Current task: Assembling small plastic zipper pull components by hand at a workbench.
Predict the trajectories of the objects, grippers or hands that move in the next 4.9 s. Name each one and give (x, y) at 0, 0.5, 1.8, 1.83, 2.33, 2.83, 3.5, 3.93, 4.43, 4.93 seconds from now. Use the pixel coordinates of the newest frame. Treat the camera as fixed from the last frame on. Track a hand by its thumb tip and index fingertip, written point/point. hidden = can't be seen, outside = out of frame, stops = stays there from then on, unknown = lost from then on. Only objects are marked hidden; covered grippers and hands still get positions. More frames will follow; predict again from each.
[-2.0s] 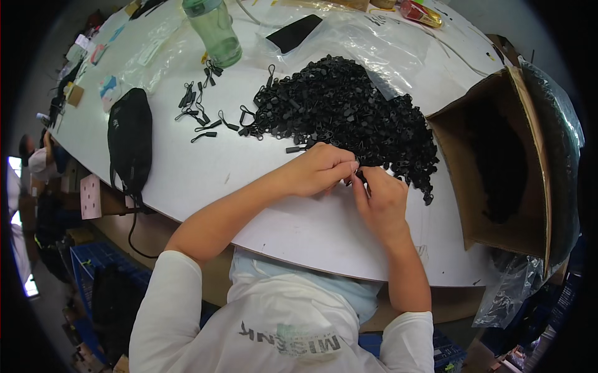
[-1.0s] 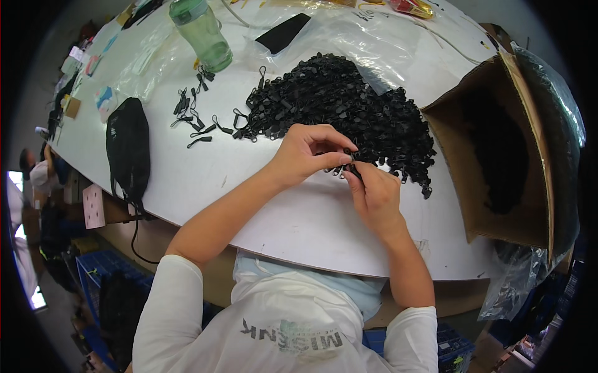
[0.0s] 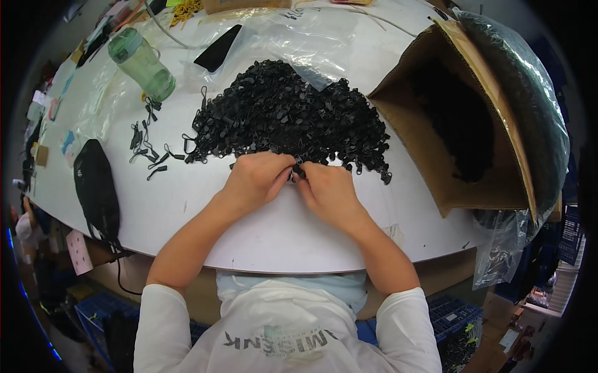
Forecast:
black corded zipper pull: (298, 171) (293, 171) (289, 169) (289, 169) (286, 172) (293, 171) (303, 181) (297, 180) (294, 176) (307, 177)
left hand: (285, 169)/(290, 160) (283, 169)/(289, 161) (279, 161)/(285, 158) (279, 163)/(284, 159) (278, 166)/(282, 157) (283, 171)/(292, 165) (296, 179)/(296, 175) (293, 179)/(291, 172) (289, 176)/(289, 169) (286, 175)/(271, 176)
right hand: (299, 178)/(304, 176) (292, 176)/(299, 176) (286, 177)/(290, 176) (286, 178)/(290, 177) (285, 182)/(293, 180) (296, 181)/(300, 177) (294, 182)/(304, 183) (289, 186)/(301, 188) (292, 185)/(301, 186) (312, 181)/(315, 180)

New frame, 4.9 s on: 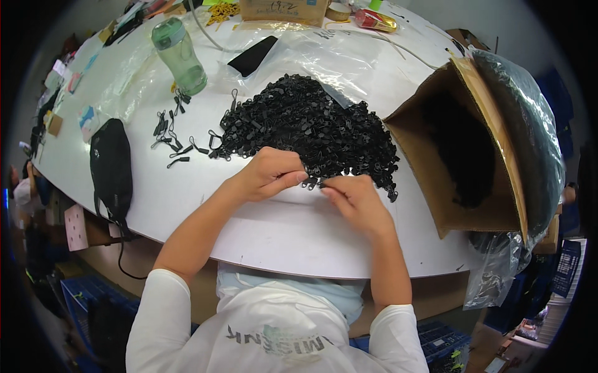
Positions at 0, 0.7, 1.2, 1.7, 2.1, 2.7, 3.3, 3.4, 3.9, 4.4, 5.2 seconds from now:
left hand: (305, 181)/(291, 180) (325, 262)/(316, 237) (329, 255)/(317, 230) (330, 247)/(318, 225) (331, 244)/(320, 223) (279, 125)/(312, 135) (298, 146)/(308, 152) (298, 149)/(307, 152) (301, 175)/(312, 173) (318, 194)/(331, 190) (313, 183)/(319, 186)
right hand: (327, 190)/(329, 189) (285, 157)/(283, 116) (245, 141)/(239, 111) (254, 128)/(263, 128) (365, 69)/(357, 86) (284, 134)/(302, 139) (333, 91)/(335, 109) (353, 114)/(353, 129) (372, 215)/(370, 210) (361, 222)/(351, 220) (343, 161)/(334, 145)

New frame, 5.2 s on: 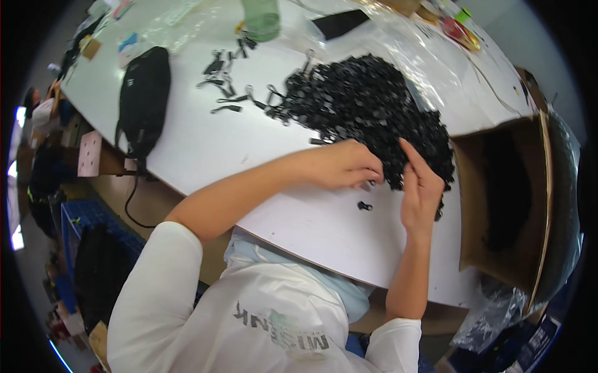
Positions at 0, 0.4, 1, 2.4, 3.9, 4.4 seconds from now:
black corded zipper pull: hidden (388, 175) (373, 174) (381, 175) (380, 182) (379, 176)
left hand: (374, 179)/(376, 183) (361, 179)/(363, 171) (363, 169)/(359, 166) (380, 162)/(364, 174) (364, 174)/(377, 170) (367, 170)/(378, 165)
right hand: (410, 168)/(406, 148) (393, 174)/(395, 172) (374, 177)/(380, 176) (371, 174)/(381, 172) (370, 181)/(371, 185) (371, 178)/(373, 185)

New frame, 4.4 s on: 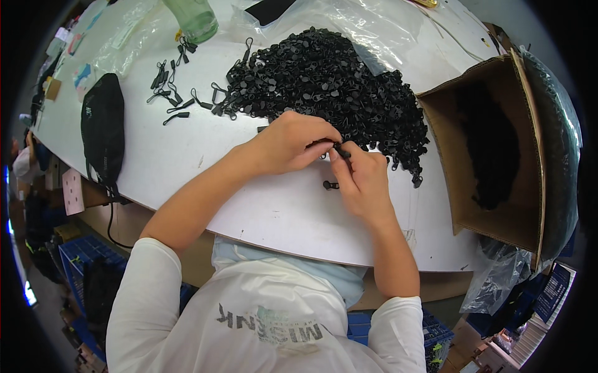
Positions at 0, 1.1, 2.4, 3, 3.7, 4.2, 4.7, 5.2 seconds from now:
black corded zipper pull: (340, 151) (334, 153) hidden (393, 110) (406, 124) (345, 123) (331, 135) (336, 151)
left hand: (326, 147)/(337, 140) (330, 146)/(334, 141) (296, 80)/(313, 88) (320, 115)/(336, 108) (323, 152)/(356, 146) (323, 121)/(336, 92) (326, 122)/(331, 98) (334, 137)/(343, 112)
right hand: (332, 155)/(337, 161) (330, 166)/(337, 175) (319, 166)/(334, 147) (376, 107)/(361, 102) (415, 118)/(396, 129) (351, 126)/(343, 121) (331, 137)/(335, 141) (333, 147)/(332, 143)

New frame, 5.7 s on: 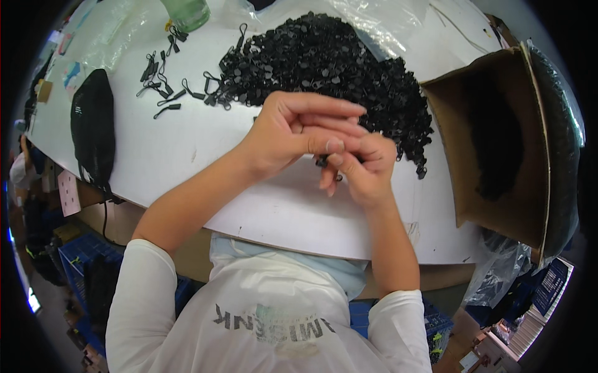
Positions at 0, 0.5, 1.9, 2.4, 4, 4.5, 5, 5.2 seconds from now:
black corded zipper pull: (327, 161) (340, 137) (348, 136) (339, 130) (334, 136) hidden hidden hidden
left hand: (338, 148)/(353, 109) (341, 119)/(346, 106) (336, 124)/(340, 120) (323, 127)/(332, 117) (329, 126)/(320, 127) (322, 118)/(300, 116) (351, 174)/(322, 152) (350, 233)/(325, 201)
right hand: (328, 151)/(322, 153) (332, 143)/(330, 140) (335, 136)/(343, 129) (332, 132)/(337, 126) (328, 148)/(337, 149) (324, 151)/(342, 143) (483, 138)/(484, 135) (319, 106)/(327, 82)

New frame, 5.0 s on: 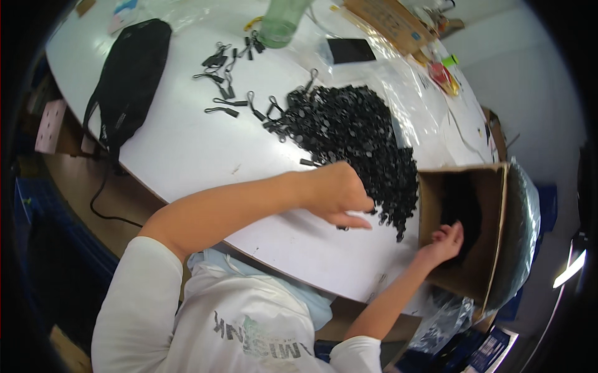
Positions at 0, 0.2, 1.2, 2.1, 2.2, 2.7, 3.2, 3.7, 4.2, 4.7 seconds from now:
bunch of black corded zipper pulls: hidden hidden (391, 124) (401, 204) (403, 200) (399, 193) (395, 185) (382, 170) (369, 180) (377, 177)
left hand: (365, 228)/(347, 207) (359, 271)/(346, 244) (365, 262)/(350, 239) (358, 220)/(345, 205) (358, 207)/(346, 195) (360, 193)/(345, 186) (356, 196)/(346, 192) (360, 204)/(365, 192) (358, 192)/(365, 184) (356, 187)/(359, 180)
right hand: (453, 221)/(454, 218) (353, 170)/(366, 154) (399, 97)/(392, 115) (415, 178)/(406, 190) (411, 176)/(401, 187) (406, 177)/(400, 181) (398, 178)/(394, 167) (393, 174)/(379, 173) (381, 173)/(363, 166) (386, 179)/(378, 170)

